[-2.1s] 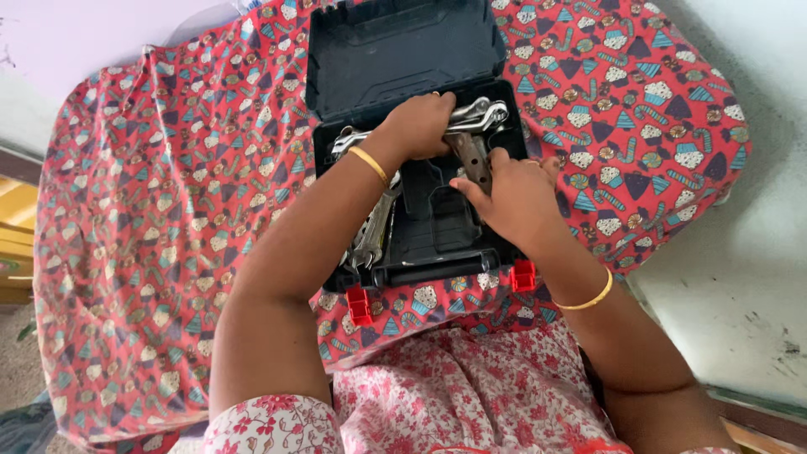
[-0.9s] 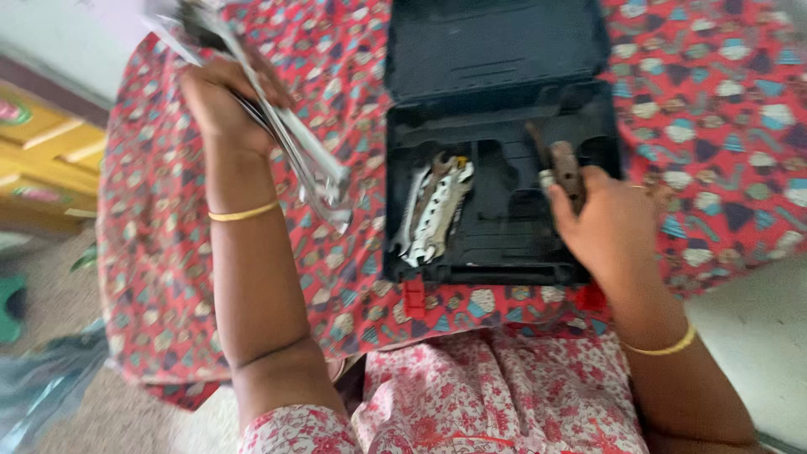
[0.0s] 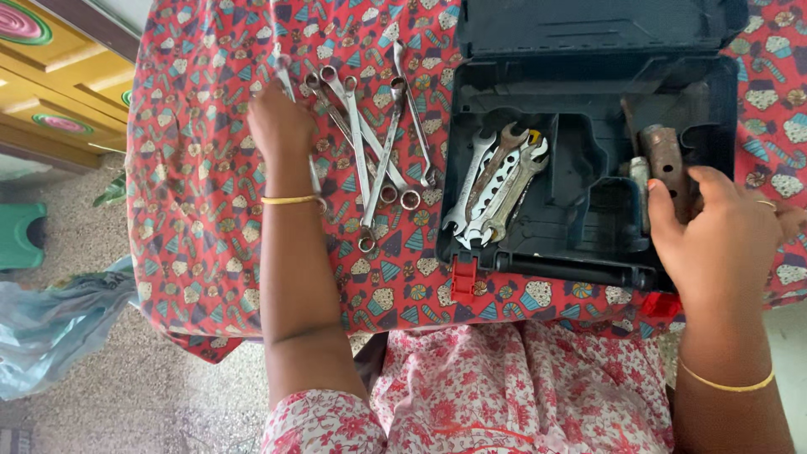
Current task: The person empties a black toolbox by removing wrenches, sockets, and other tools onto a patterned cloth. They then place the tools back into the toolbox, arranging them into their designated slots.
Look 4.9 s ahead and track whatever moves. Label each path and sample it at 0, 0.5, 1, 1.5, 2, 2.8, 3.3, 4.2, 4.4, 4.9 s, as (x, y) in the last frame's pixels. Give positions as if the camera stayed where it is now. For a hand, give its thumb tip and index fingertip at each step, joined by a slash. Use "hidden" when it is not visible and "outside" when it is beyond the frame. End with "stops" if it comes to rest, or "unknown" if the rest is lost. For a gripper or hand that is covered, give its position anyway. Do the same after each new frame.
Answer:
bunch of flat open-ended wrenches: (499, 184) (499, 184) (497, 175) (471, 171) (371, 119) (396, 123) stops
rusty open-ended wrench: (629, 129) (629, 129) (629, 129) (629, 129) (629, 129) (625, 125) (622, 124) (598, 52) (458, 114) (361, 113)
rusty tubular box spanner: (667, 170) (667, 170) (667, 170) (667, 170) (667, 170) (667, 170) (657, 190) (637, 159) stops
left hand: (300, 105)/(288, 99) (322, 101)/(339, 75) (518, 200)/(477, 136) (490, 174)/(467, 131) (388, 109)/(382, 73) (290, 87)/(277, 49) (329, 102)/(321, 63) (391, 108)/(373, 72) (419, 146)/(443, 103) (372, 138)/(343, 92)
right hand: (669, 202)/(692, 194) (515, 268)/(519, 239) (542, 280)/(541, 252) (695, 261)/(695, 253) (745, 242)/(736, 236) (660, 161)/(689, 145) (626, 150)/(639, 135) (715, 4)/(700, 33) (478, 64)/(468, 67) (642, 102)/(655, 84)

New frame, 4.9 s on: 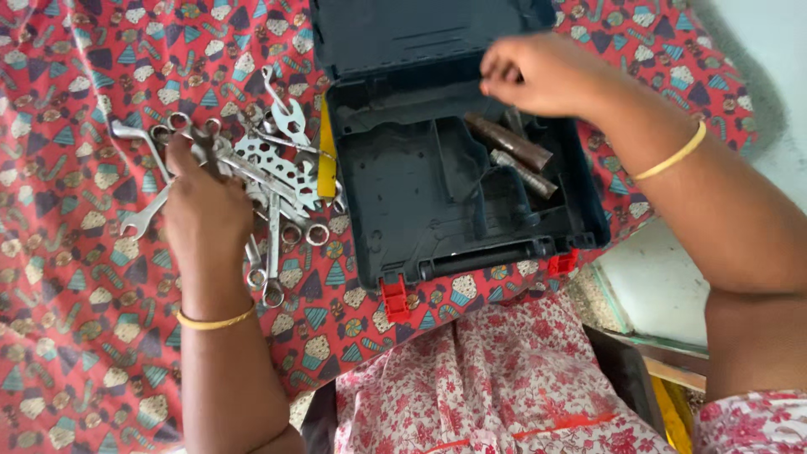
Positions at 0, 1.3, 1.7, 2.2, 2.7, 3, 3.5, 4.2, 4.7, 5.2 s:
rusty open-ended wrench: (208, 158) hidden (149, 216) stops
rusty tubular box spanner: (508, 141) (497, 66) (552, 6) (275, 153) (251, 169) stops
pair of steel tubular sockets: hidden hidden (471, 124) (471, 124) (471, 124) (471, 124) (475, 144) (475, 138) (481, 125) (272, 145)
short steel tubular socket: hidden (520, 163) (520, 163) (520, 163) (520, 163) (520, 163) (513, 171) (505, 172) (508, 173) (513, 175)
left hand: (232, 182)/(175, 138) (253, 158)/(203, 109) (263, 159)/(226, 115) (140, 134)/(75, 101) (208, 141)/(163, 105) (370, 158)/(358, 127) (441, 138)/(475, 119) (450, 123)/(485, 104) (453, 120)/(472, 103) (238, 166)/(255, 129)
right hand: (484, 89)/(488, 71) (492, 97)/(496, 56) (490, 26)/outside (257, 152)/(258, 110) (454, 41)/(436, 31) (615, 114)/(619, 96) (536, 178)/(517, 161) (535, 160)/(504, 146) (540, 152)/(517, 137) (539, 159)/(502, 148)

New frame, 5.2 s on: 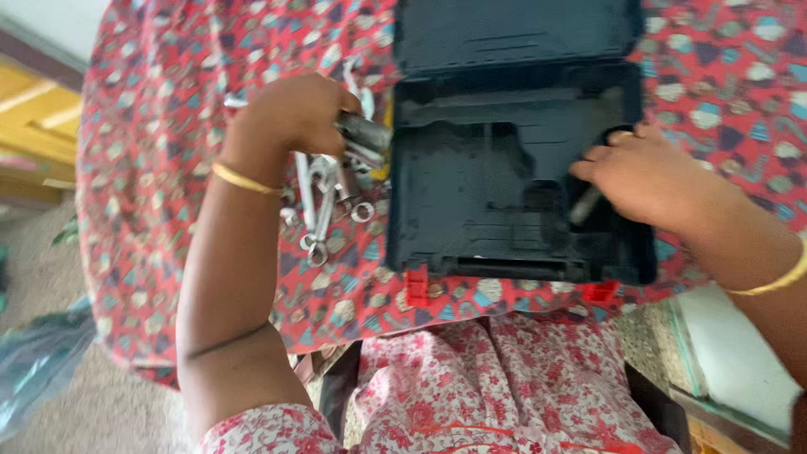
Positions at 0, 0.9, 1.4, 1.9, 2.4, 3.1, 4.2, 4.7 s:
black plastic toolbox: (517, 158) (517, 158) (517, 158) (517, 158) (536, 181) (485, 155) (518, 155) (503, 157)
large silver offset ring spanner: (262, 166) (262, 166) (262, 166) (263, 185) (306, 62) (532, 51) (489, 108) (489, 108)
pair of steel tubular sockets: (357, 136) (361, 171) stops
short steel tubular socket: (588, 202) (378, 124) (366, 126) stops
left hand: (328, 149)/(348, 121) (172, 134)/(139, 116) (217, 121)/(201, 106) (236, 108)/(205, 111) (255, 8)/(275, 14) (401, 26)/(419, 15) (331, 60)/(346, 46) (245, 113)/(213, 115)
right hand: (620, 189)/(580, 172) (423, 95)/(387, 93) (397, 62)/(352, 60) outside (657, 55)/(692, 15) (591, 72)/(581, 56) (607, 97)/(615, 68) (617, 99)/(635, 57)

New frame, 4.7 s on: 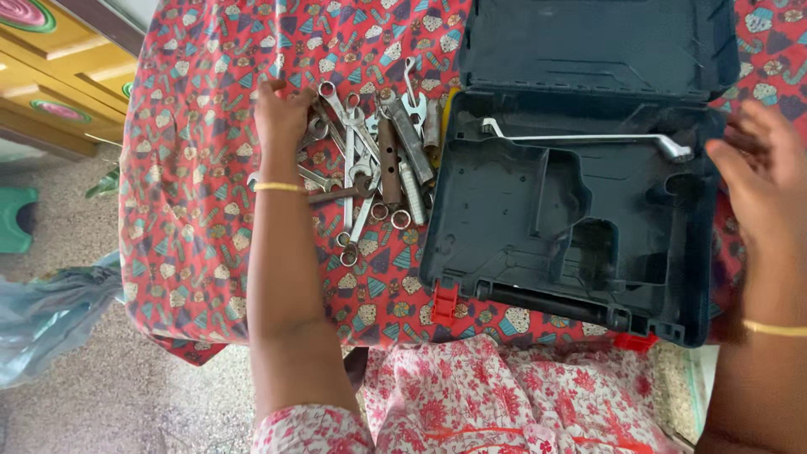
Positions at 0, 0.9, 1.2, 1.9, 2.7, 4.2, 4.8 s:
dark tarnished ring spanner: (334, 132) (348, 112) outside (554, 147) (573, 158) (577, 174) (577, 174)
rusty open-ended wrench: (330, 194) (330, 194) (330, 194) (330, 194) (301, 201) (484, 239) (490, 241)
left hand: (311, 87)/(280, 84) (334, 9)/(334, 8) outside (490, 131)/(478, 120) (337, 187)/(313, 172) (507, 225)/(502, 197) (365, 172)/(344, 170)
right hand: (711, 152)/(744, 111) (768, 233)/(782, 223) (746, 193)/(764, 177) (622, 181)/(624, 155) (640, 170)/(649, 158) (683, 157)/(676, 154) unknown

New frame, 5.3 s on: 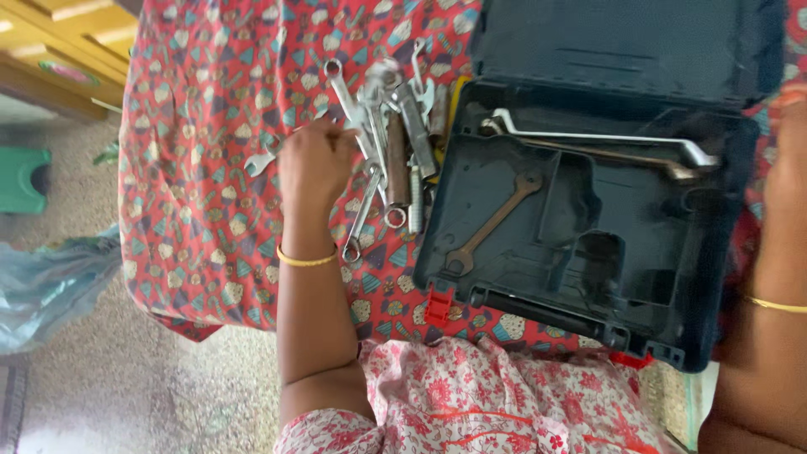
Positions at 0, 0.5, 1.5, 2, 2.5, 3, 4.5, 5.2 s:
silver ring spanner: (363, 126) (560, 113) (626, 125) stops
shiny silver open-ended wrench: (288, 145) (288, 145) (288, 145) (296, 131) (298, 58) (504, 201) (508, 207) (508, 207)
dull grey open-ended wrench: (310, 165) (310, 165) (310, 165) (310, 165) (310, 165) (310, 165) (310, 165) (328, 118)
left hand: (352, 132)/(340, 139) (510, 123)/(524, 115) (248, 92)/(235, 73) (320, 129)/(328, 92) (317, 71)/(326, 47) (510, 179)/(552, 138) (323, 126)/(274, 80) (336, 120)/(311, 77)
right hand: (776, 112)/(772, 110) outside/(801, 96) unknown

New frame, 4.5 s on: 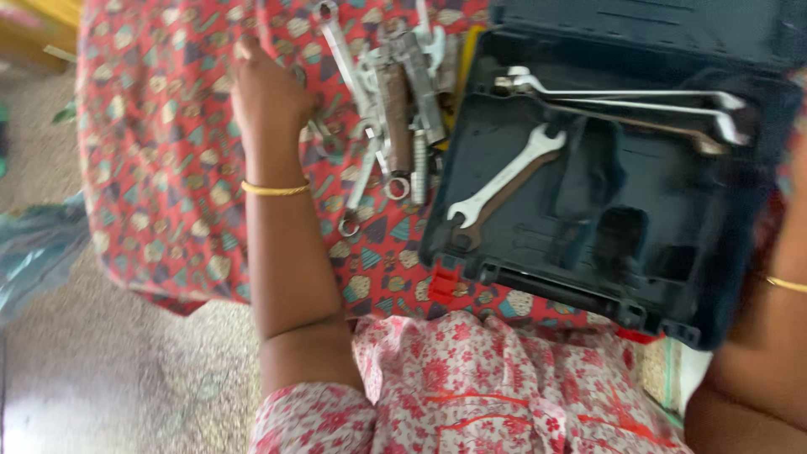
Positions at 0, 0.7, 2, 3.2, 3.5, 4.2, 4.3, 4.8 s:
dull grey open-ended wrench: (309, 126) (308, 81) (292, 72) (510, 198) stops
long silver ring spanner: (357, 91) (357, 91) (357, 91) (357, 91) (345, 99) (250, 47) (309, 32) (697, 92)
left hand: (303, 92)/(246, 39) (317, 86)/(288, 36) (284, 69)/(269, 18) (319, 76)/(295, 61) (338, 65)/(290, 30) (227, 18)/outside (283, 6)/outside (716, 112)/(765, 86)

